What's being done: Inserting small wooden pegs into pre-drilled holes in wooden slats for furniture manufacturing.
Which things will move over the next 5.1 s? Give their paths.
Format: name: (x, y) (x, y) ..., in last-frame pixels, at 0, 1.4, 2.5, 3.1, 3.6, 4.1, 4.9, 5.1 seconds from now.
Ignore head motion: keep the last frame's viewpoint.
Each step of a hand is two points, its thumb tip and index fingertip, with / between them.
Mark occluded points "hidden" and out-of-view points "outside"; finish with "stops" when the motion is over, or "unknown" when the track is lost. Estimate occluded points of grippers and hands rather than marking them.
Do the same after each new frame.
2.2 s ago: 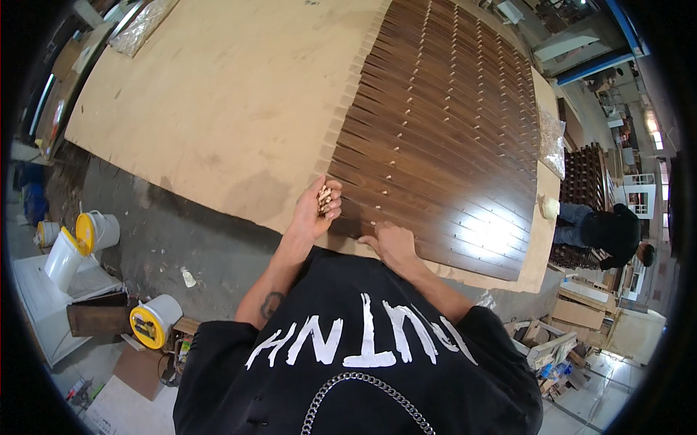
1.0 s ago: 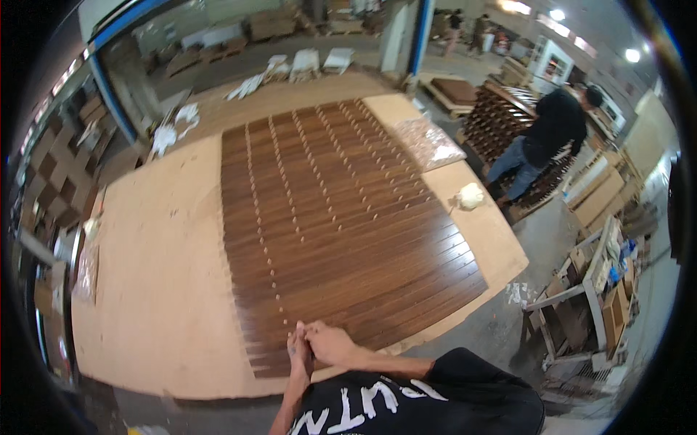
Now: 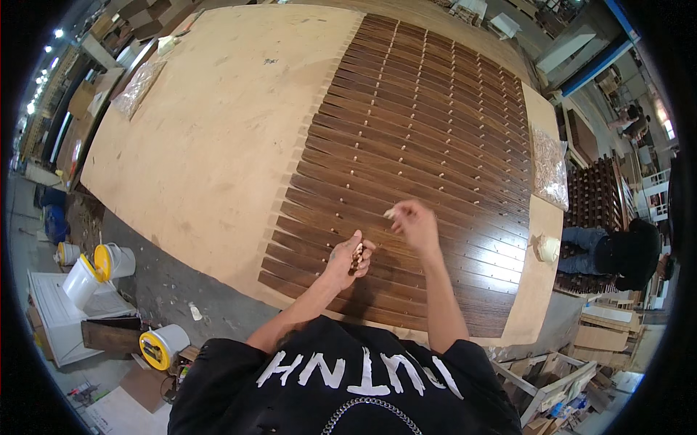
handful of small wooden pegs: (356, 259) (337, 264) (346, 273) (342, 264) (333, 265) (333, 266) (334, 266) (341, 272)
small wooden peg: (389, 214) (399, 195) stops
small wooden peg: hidden hidden hidden (393, 226) (383, 228) (384, 227) (375, 237) (375, 237)
left hand: (356, 231)/(369, 247) (335, 239)/(349, 253) (342, 245)/(350, 238) (337, 240)/(354, 245) (325, 239)/(344, 245) (325, 239)/(344, 245) (329, 238)/(351, 244) (333, 240)/(354, 247)
right hand: (396, 211)/(394, 210) (398, 197)/(400, 198) (348, 263)/(351, 259) (402, 207)/(404, 209) (395, 211)/(398, 208) (394, 213)/(397, 212) (381, 230)/(389, 226) (351, 263)/(354, 252)

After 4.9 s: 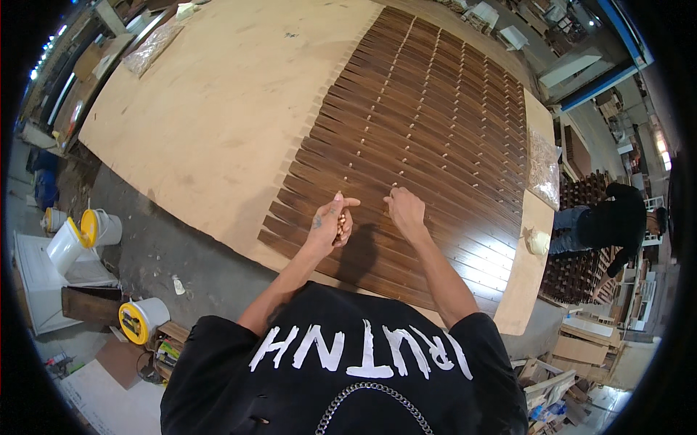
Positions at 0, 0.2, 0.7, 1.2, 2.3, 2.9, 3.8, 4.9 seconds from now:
handful of small wooden pegs: (341, 225) (346, 232) (351, 237) (349, 234) (339, 227) (334, 223) (338, 226) (332, 232)
small wooden peg: hidden hidden hidden (385, 212) (382, 204) (383, 205) (381, 218) (381, 226)
left hand: (339, 195)/(358, 205) (343, 198)/(361, 209) (351, 206)/(364, 217) (352, 207)/(361, 225) (337, 199)/(349, 217) (331, 195)/(344, 211) (334, 197)/(349, 210) (338, 205)/(344, 214)
right hand: (385, 199)/(393, 197) (357, 223)/(360, 214) (357, 234)/(358, 228) (390, 216)/(391, 214) (384, 210)/(389, 208) (388, 211)/(392, 211) (384, 226)/(385, 224) (381, 236)/(385, 240)

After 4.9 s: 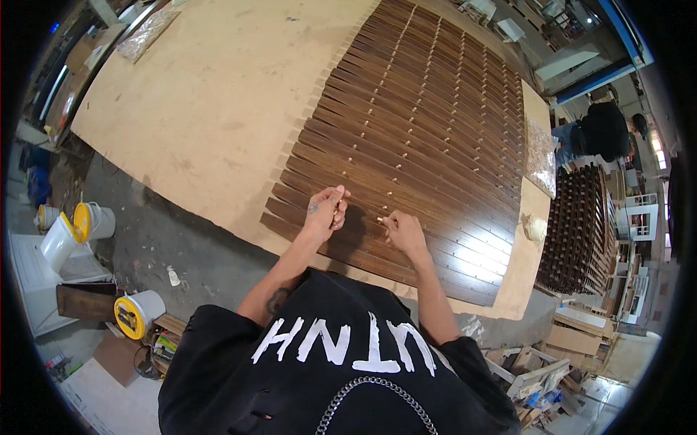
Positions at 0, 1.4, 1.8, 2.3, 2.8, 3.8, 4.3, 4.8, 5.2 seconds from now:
handful of small wooden pegs: (335, 214) (350, 239) (342, 239) (354, 247) (339, 241) (337, 258) (336, 267) (329, 258) (298, 275)
small wooden peg: hidden hidden hidden hidden (341, 199) (306, 188) (350, 257) (383, 256) (357, 259)
left hand: (341, 186)/(347, 196) (355, 213)/(364, 218) (345, 209)/(358, 221) (358, 214)/(365, 213) (341, 208)/(360, 216) (302, 192)/(300, 190) (346, 258)/(342, 262) (335, 239)/(340, 252) (299, 250)/(310, 256)
right hand: (384, 217)/(388, 222) (372, 230)/(373, 232) (372, 234)/(379, 235) (360, 235)/(362, 235) (371, 249)/(376, 247) (354, 252)/(358, 247) (355, 255)/(352, 252) (383, 256)/(384, 258) (358, 260)/(364, 261)

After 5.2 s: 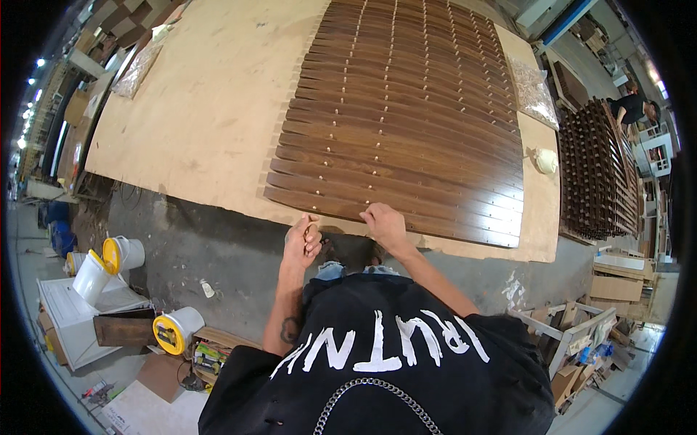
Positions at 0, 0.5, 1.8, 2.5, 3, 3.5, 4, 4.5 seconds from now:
handful of small wooden pegs: (307, 239) (355, 222) (413, 164) (398, 175) (395, 173) (391, 178) stops
left hand: (304, 215)/(316, 218) (347, 191)/(369, 199) (402, 144)/(418, 160) (401, 157)/(408, 164) (399, 155)/(406, 162) (396, 162)/(401, 169) stops
right hand: (363, 215)/(370, 216) (374, 213)/(375, 206) (429, 141)/(430, 137) (427, 115)/(427, 111) (425, 112)/(426, 109) (434, 122)/(432, 124) (426, 121)/(431, 122) (426, 124)/(432, 124)

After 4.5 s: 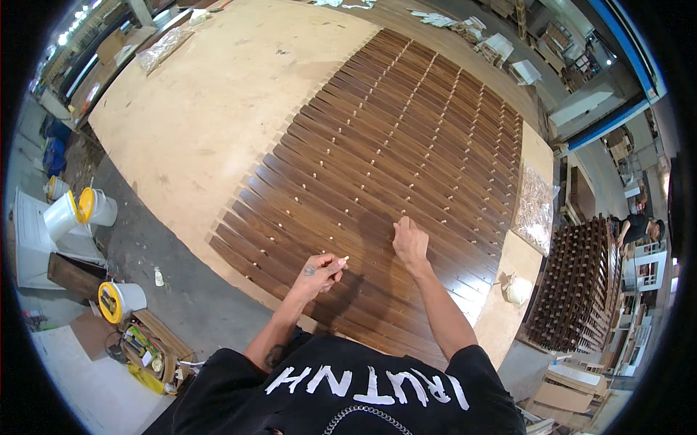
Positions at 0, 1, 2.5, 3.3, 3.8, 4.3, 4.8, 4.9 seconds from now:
handful of small wooden pegs: (330, 275) (336, 275) (342, 294) (337, 287) (333, 291) (329, 295) (323, 290) (322, 292)
small wooden peg: (345, 259) (385, 241) (389, 236) hidden hidden hidden hidden hidden
left hand: (342, 261)/(343, 269) (341, 256)/(348, 264) (353, 278)/(357, 287) (346, 269)/(358, 269) (347, 276)/(350, 276) (337, 279)/(342, 286) (332, 276)/(337, 285) (333, 276)/(338, 285)
right hand: (396, 224)/(403, 226) (390, 241)/(392, 239) (388, 252)/(391, 251) (370, 263)/(376, 257) (348, 294)/(350, 288) (378, 259)/(382, 257) (371, 264)/(374, 262) (376, 264)/(378, 262)

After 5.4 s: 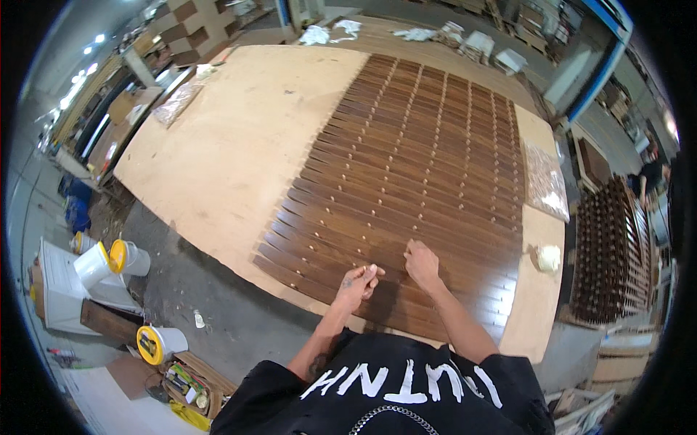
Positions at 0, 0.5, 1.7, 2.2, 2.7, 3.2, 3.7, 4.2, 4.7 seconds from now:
small wooden peg: hidden hidden hidden hidden (371, 321) (399, 280) stops
left hand: (375, 267)/(382, 276) (378, 310)/(381, 282) outside outside (371, 308)/(368, 288) (343, 308)/(349, 318) (338, 314)/(348, 313) (376, 315)/(369, 321) (348, 315)/(355, 314)
right hand: (408, 255)/(410, 252) (388, 298)/(387, 300) (409, 280)/(411, 275) (411, 277)/(411, 271) (371, 326)/(370, 316) (403, 278)/(407, 277) (398, 277)/(403, 273) (384, 307)/(384, 307) (387, 291)/(395, 289)

